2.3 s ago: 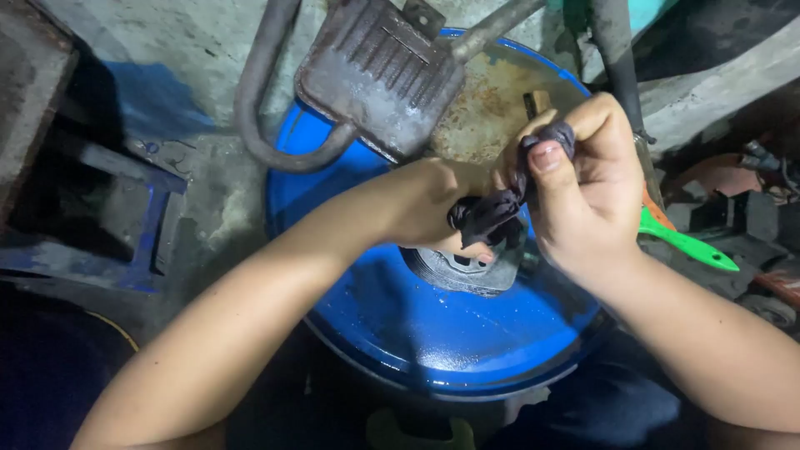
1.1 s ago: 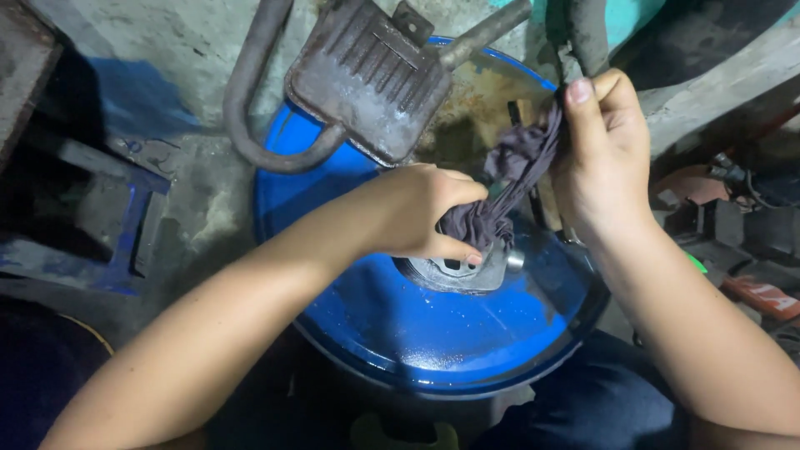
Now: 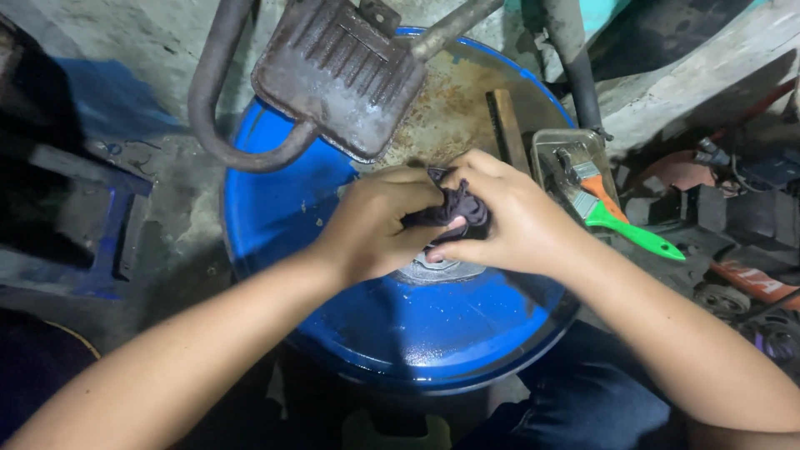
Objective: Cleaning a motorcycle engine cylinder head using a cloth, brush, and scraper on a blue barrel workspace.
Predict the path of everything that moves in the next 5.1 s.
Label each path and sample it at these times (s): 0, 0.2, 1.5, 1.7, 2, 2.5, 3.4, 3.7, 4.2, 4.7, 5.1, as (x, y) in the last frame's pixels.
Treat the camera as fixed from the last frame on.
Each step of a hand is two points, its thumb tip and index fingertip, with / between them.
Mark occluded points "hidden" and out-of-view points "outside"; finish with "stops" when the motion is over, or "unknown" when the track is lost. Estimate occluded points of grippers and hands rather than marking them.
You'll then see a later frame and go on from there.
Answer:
dark purple cloth rag: (452, 207) (446, 214) (624, 96) (576, 113) (503, 150) (414, 114) (349, 197) (338, 233) (340, 219) (391, 268) (448, 297)
finned metal engine cylinder: (438, 256) (434, 260) (437, 240) stops
left hand: (442, 221)/(450, 213) (452, 232)/(448, 221) (436, 267)/(430, 181) (434, 270)/(434, 189) (469, 242)/(454, 121) (404, 144)/(382, 82) (364, 222)/(360, 169) (350, 239)/(336, 191) (350, 217)/(335, 173) (373, 290)/(379, 242) (440, 366)/(431, 328)
right hand: (433, 256)/(440, 193) (427, 250)/(440, 189) (736, 38)/(675, 0) (652, 59)/(573, 57) (595, 95)/(471, 98) (506, 128)/(502, 100) (395, 235)/(422, 226) (432, 260)/(432, 269) (422, 266)/(413, 271) (488, 287)/(483, 285) (481, 236)/(472, 228)

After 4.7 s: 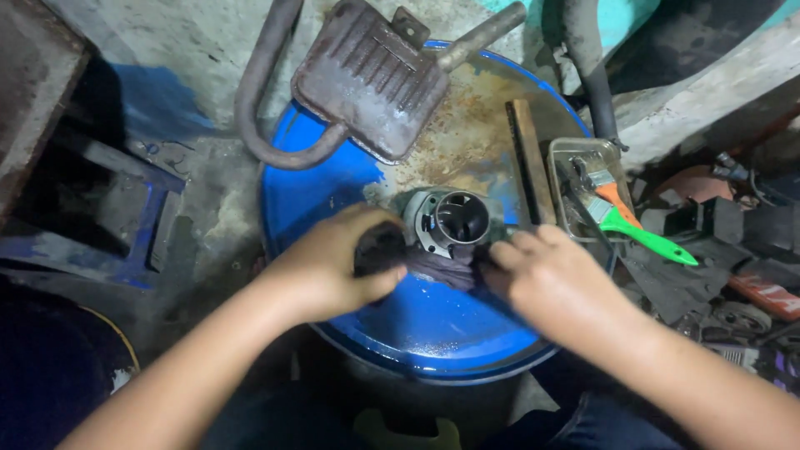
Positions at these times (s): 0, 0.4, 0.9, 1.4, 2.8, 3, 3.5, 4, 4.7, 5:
dark purple cloth rag: (415, 260) (465, 289) (428, 228) (422, 216) (386, 73) (385, 71) (374, 69) (366, 60) stops
finned metal engine cylinder: (450, 228) (450, 228) (450, 228) (450, 228) (450, 228) (450, 228) (432, 233) (428, 225) (441, 257) (440, 266)
left hand: (400, 277)/(405, 234) (459, 351)/(451, 316) (436, 258)/(431, 204) (427, 238)/(421, 193) (383, 40)/outside (389, 40)/outside (379, 51)/outside (376, 184)/(366, 116) (426, 319)/(443, 214) (428, 300)/(429, 197)
right hand: (504, 283)/(500, 281) (499, 234)/(491, 227) (470, 186)/(458, 180) (484, 190)/(458, 185) (522, 199)/(507, 133) (501, 224)/(490, 197) (455, 254)/(454, 235) (439, 228)/(468, 226) (446, 230)/(476, 237) (425, 219)/(459, 222)

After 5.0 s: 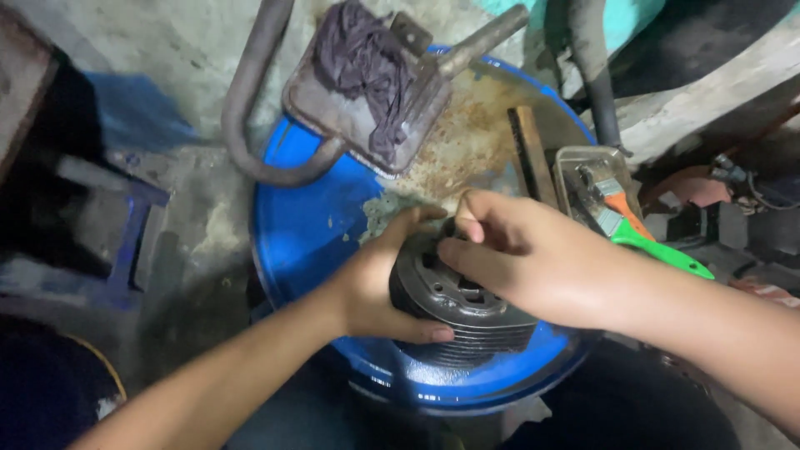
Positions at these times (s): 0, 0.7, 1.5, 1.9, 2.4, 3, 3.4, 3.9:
finned metal engine cylinder: (460, 297) (478, 278) (467, 266) (479, 267) (471, 263) (471, 251) (477, 258) (479, 261)
left hand: (446, 334)/(442, 217) (436, 246)/(452, 231) (402, 231)/(455, 243) (368, 208)/(473, 237) (376, 219)/(459, 257) (394, 215)/(465, 303) (407, 224)/(457, 300) (385, 281)/(381, 284)
right hand: (442, 245)/(481, 249) (439, 154)/(465, 174) (554, 275)/(543, 233) (570, 197)/(566, 226) (529, 202)/(536, 232) (517, 213)/(508, 240) (519, 212)/(503, 217) (549, 219)/(545, 235)

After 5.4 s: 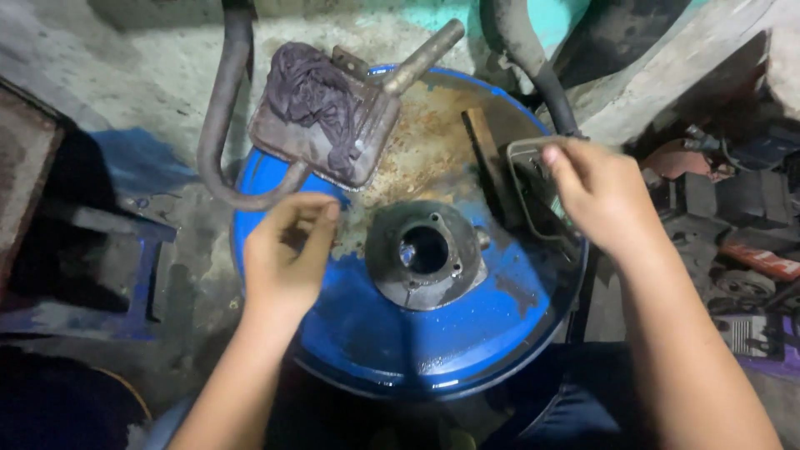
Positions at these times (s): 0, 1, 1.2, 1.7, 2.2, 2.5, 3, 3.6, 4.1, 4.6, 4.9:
small black scrub brush: (545, 202) (556, 190) (513, 212) (503, 230) (486, 228) (487, 233) (486, 231) (488, 245) (487, 242) (508, 254) (494, 274)
left hand: (331, 210)/(335, 209) (373, 259)/(376, 231) (391, 269)/(376, 219) (389, 268)/(377, 222) (393, 271)/(379, 223) (396, 276)/(382, 225) (401, 279)/(384, 224) (407, 288)/(390, 224) (428, 318)/(384, 217) (428, 318)/(379, 213) (437, 325)/(373, 213)
right hand: (551, 154)/(550, 162) (582, 202)/(581, 199) (555, 233)/(525, 210) (536, 267)/(525, 247) (516, 265)/(516, 249) (518, 269)/(514, 253) (517, 271)/(517, 255) (505, 273)/(511, 261) (505, 272)/(507, 252) (533, 271)/(525, 256) (524, 281)/(506, 273)

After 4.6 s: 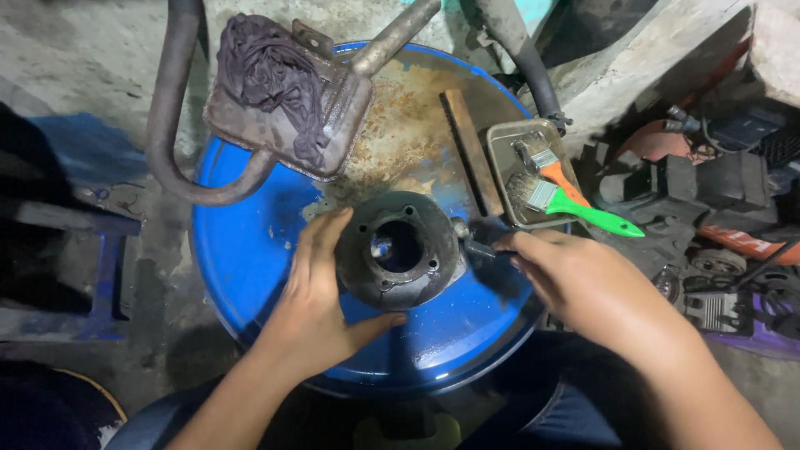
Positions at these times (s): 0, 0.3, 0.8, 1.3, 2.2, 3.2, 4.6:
finned metal engine cylinder: (399, 250) (398, 250) (400, 249) (399, 250) (397, 252) (368, 236) (370, 235)
small black scrub brush: (488, 250) (473, 273) (472, 259) (485, 208) (464, 210) (448, 228) (431, 267)
left hand: (404, 322)/(347, 211) (413, 328)/(341, 211) (420, 320)/(341, 213) (415, 320)/(329, 208) (404, 317)/(350, 215) (359, 302)/(344, 184) (369, 302)/(328, 187)
right hand: (514, 268)/(505, 252) (503, 279)/(485, 271) (493, 261)/(494, 254) (492, 220)/(487, 229) (473, 222)/(479, 236) (466, 239)/(461, 242) (434, 269)/(447, 255)

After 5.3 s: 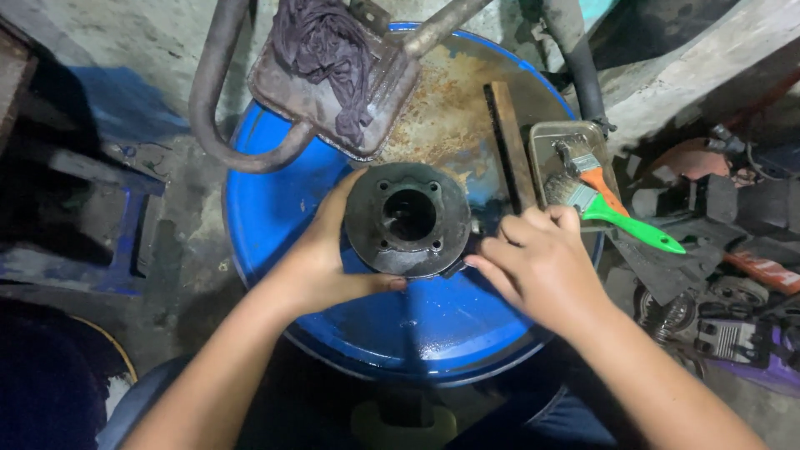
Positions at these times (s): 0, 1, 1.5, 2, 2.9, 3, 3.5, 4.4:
small black scrub brush: (460, 264) (481, 231) (464, 258) (447, 274) (498, 182) (475, 202) (473, 211) (479, 194)
left hand: (405, 289)/(375, 169) (408, 286)/(382, 166) (410, 286)/(385, 169) (406, 286)/(378, 169) (407, 287)/(384, 167) (406, 286)/(380, 168) (408, 287)/(377, 167) (379, 270)/(373, 151)
right hand: (467, 258)/(498, 263) (484, 228)/(513, 234) (468, 261)/(494, 253) (454, 280)/(475, 269) (517, 227)/(509, 180) (499, 236)/(485, 201) (491, 233)/(470, 209) (501, 221)/(492, 206)

